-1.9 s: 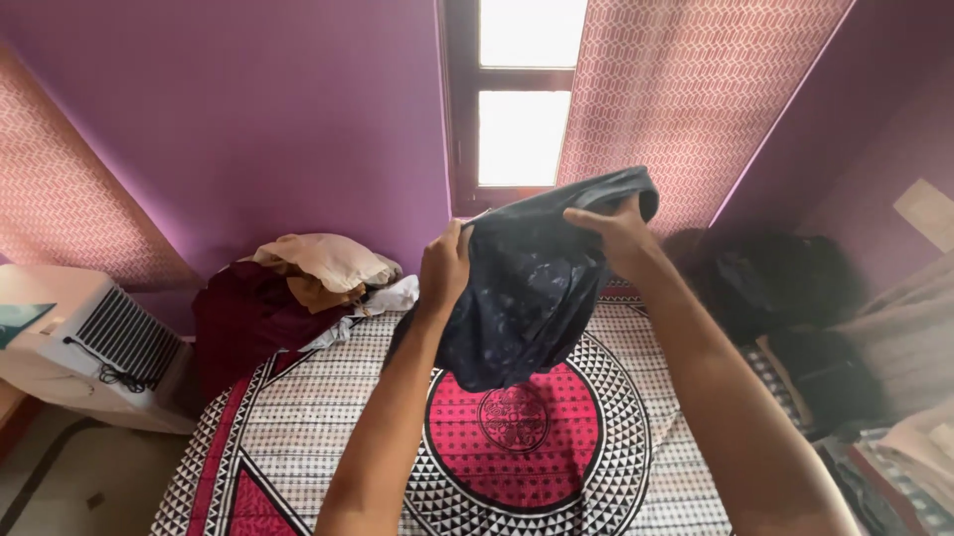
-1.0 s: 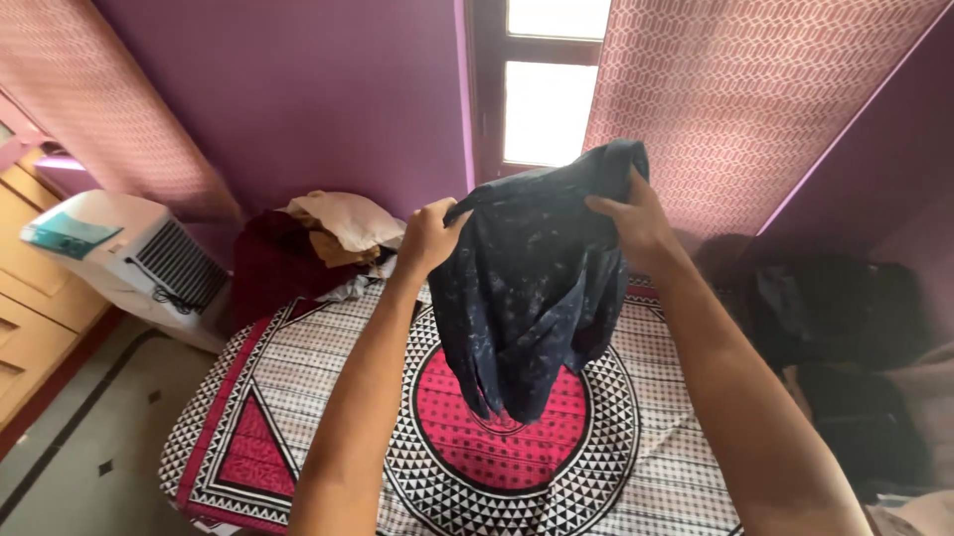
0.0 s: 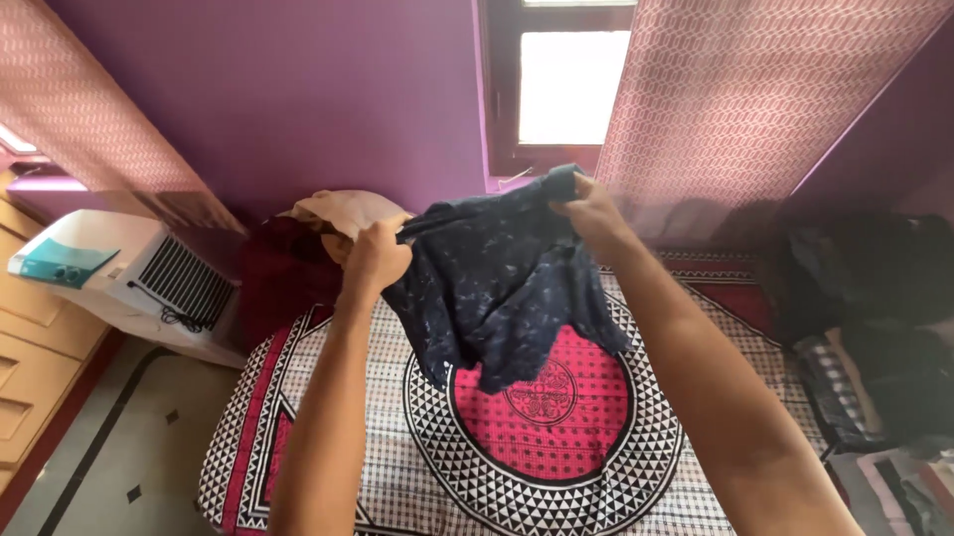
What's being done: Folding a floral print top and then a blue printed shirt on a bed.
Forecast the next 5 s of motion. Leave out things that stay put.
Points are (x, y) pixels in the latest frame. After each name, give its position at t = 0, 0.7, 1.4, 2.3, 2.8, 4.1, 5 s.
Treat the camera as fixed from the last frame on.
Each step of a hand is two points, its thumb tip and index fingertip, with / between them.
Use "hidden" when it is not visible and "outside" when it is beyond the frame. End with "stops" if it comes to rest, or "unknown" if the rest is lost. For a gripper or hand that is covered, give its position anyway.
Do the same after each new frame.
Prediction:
navy blue printed shirt: (499, 278) (569, 379) (587, 390) (580, 407) (565, 429) (546, 444) (551, 434)
left hand: (411, 235)/(416, 218) (655, 449)/(640, 412) (528, 464)/(521, 447) (535, 481)/(529, 449) (460, 472)/(468, 462) (532, 420)/(511, 384) (531, 400)/(515, 372)
right hand: (548, 202)/(542, 183) (716, 371)/(735, 344) (606, 500)/(598, 471) (663, 466)/(699, 442) (654, 510)/(639, 492) (537, 426)/(556, 391) (551, 328)/(548, 324)

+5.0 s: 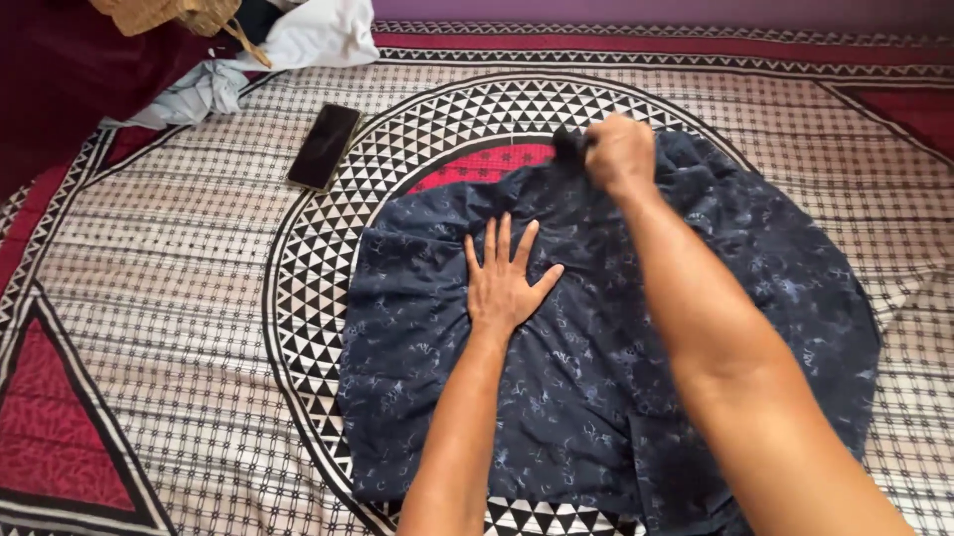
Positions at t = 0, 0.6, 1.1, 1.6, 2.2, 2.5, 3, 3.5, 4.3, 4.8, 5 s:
navy blue printed shirt: (589, 328) (593, 345) (587, 338) (592, 334) (578, 322) (615, 340) (613, 344) (585, 341) (584, 336) (575, 345) (579, 359)
left hand: (559, 270)/(533, 219) (561, 273)/(534, 221) (559, 269)/(534, 218) (559, 268)/(533, 217) (450, 212)/(444, 169) (427, 214)/(419, 188) (427, 265)/(411, 241) (410, 219)/(412, 205) (370, 330)/(316, 318) (396, 402)/(339, 360) (363, 394)/(330, 358)
right hand: (597, 149)/(592, 142) (674, 236)/(680, 221) (659, 175)/(657, 154) (693, 138)/(699, 113) (700, 170)/(702, 150) outside (877, 184)/(866, 171) (682, 231)/(695, 215) (676, 407)/(663, 339) (706, 465)/(699, 427) (825, 392)/(808, 364)

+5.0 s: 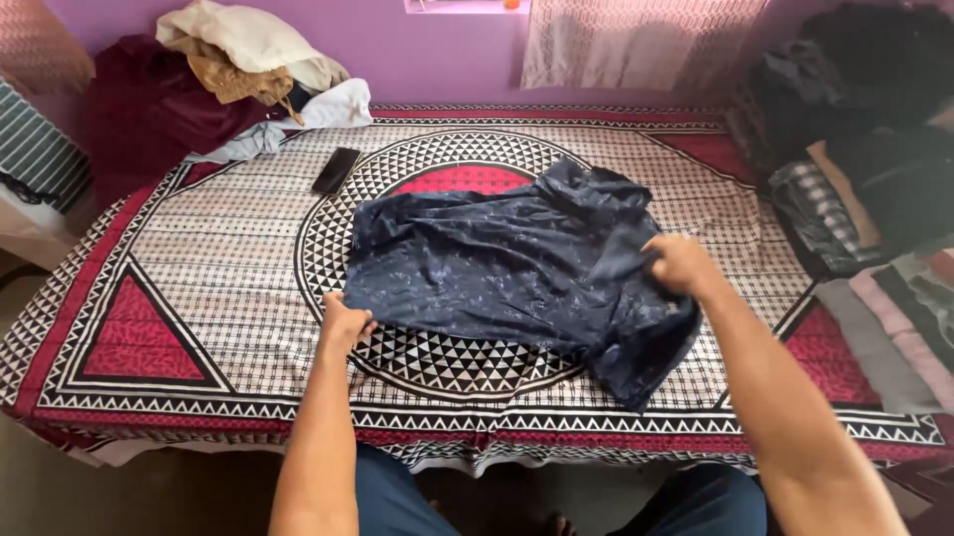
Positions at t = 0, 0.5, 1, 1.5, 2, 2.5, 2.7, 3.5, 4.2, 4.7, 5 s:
navy blue printed shirt: (514, 268) (524, 247) (513, 239) (511, 252) (515, 263) stops
left hand: (371, 317)/(347, 296) (359, 284)/(362, 273) (389, 287)/(353, 291) (344, 299)/(338, 299) (386, 293)/(383, 270) (461, 291)/(447, 267) (473, 301)/(461, 271) (424, 235)/(391, 235) (377, 266)/(358, 257) (370, 283)/(338, 273) (446, 281)/(437, 256)
right hand: (655, 264)/(644, 250) (681, 121)/(700, 97) (600, 301)/(628, 245) (636, 291)/(636, 290) (620, 285)/(618, 281) (616, 241)/(649, 237) (615, 237)/(637, 231) (593, 308)/(574, 295) (562, 308)/(570, 300) (571, 281)/(576, 276) (539, 308)/(535, 275)

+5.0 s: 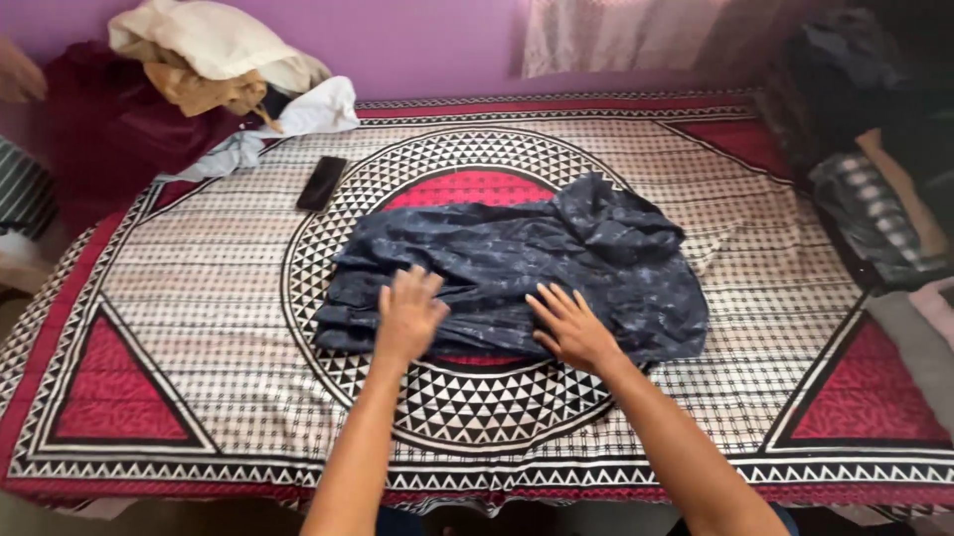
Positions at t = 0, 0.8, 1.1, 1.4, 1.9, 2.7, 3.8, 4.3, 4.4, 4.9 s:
navy blue printed shirt: (514, 278) (511, 284) (516, 281) (526, 289) (538, 300) (513, 309) (522, 306) (516, 306) (519, 304) (527, 314)
left hand: (439, 305)/(428, 278) (416, 218)/(418, 192) (399, 208)/(400, 211) (384, 222)/(386, 220) (367, 291)/(368, 282) (472, 317)/(471, 285) (465, 347)/(433, 302) (367, 270)/(357, 248) (358, 256)/(340, 236) (373, 264)/(372, 268)
right hand: (543, 331)/(536, 295) (621, 233)/(621, 213) (640, 207)/(631, 206) (676, 292)/(677, 307) (673, 327)/(672, 341) (683, 301)/(666, 292) (575, 304)/(581, 280) (591, 279)/(596, 274) (592, 273)/(600, 268) (557, 293)/(559, 275)

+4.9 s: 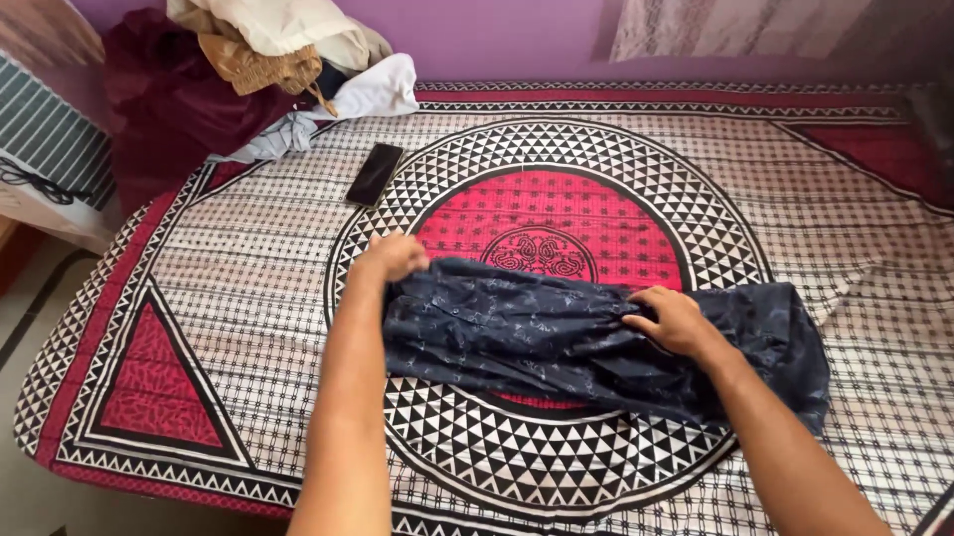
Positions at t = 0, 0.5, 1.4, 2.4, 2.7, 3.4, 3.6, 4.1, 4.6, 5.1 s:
navy blue printed shirt: (589, 339) (592, 337) (585, 335) (582, 340) (573, 334) (574, 340) (570, 340) (584, 342) (637, 351) (641, 347)
left hand: (422, 265)/(420, 269) (428, 284)/(416, 269) (488, 316)/(476, 285) (502, 287)/(494, 262) (544, 344)/(532, 306) (583, 344)/(575, 311) (555, 337)/(542, 299) (418, 310)/(375, 282) (500, 315)/(500, 304) (527, 334)/(510, 296)
right hand: (627, 320)/(631, 299) (636, 328)/(651, 302) (616, 359)/(616, 318) (623, 358)/(621, 322) (678, 334)/(695, 322) (596, 362)/(590, 327) (642, 342)/(651, 303) (645, 331)/(655, 302) (547, 290)/(522, 288) (583, 307)/(601, 272)

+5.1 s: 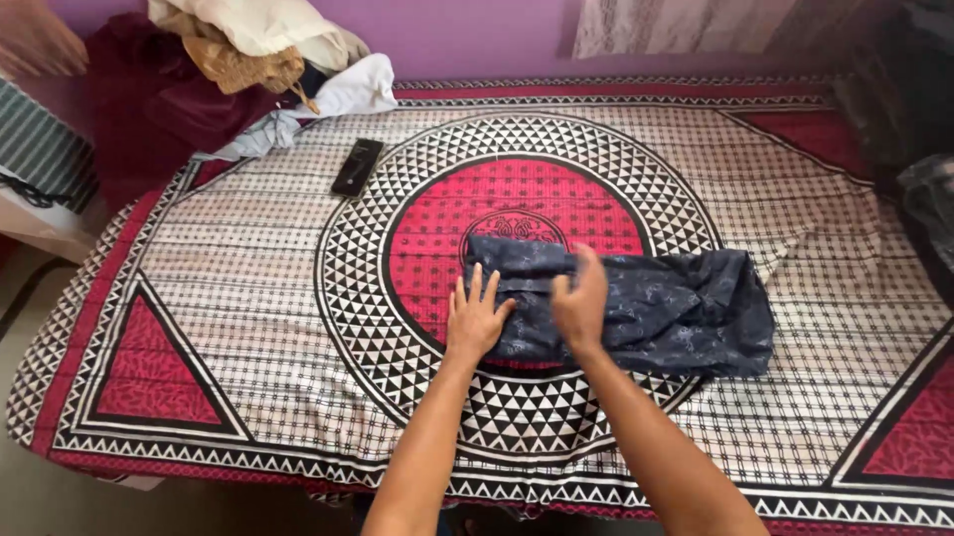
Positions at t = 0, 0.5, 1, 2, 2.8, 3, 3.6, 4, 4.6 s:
navy blue printed shirt: (619, 310) (617, 308) (550, 298) (589, 303) (591, 309) (594, 312) (590, 312) (597, 310) (588, 307)
left hand: (514, 306)/(496, 272) (498, 287)/(469, 276) (454, 267)/(417, 253) (589, 318)/(568, 282) (571, 303)/(535, 267) (571, 305)/(537, 269) (568, 307)/(535, 270) (566, 305)/(535, 268) (547, 296)/(503, 286)
right hand: (564, 275)/(579, 242) (549, 306)/(556, 276) (530, 292)/(532, 265) (648, 298)/(657, 266) (588, 310)/(624, 265) (583, 303)/(624, 263) (579, 303)/(599, 268) (564, 327)/(572, 290) (594, 305)/(610, 271)

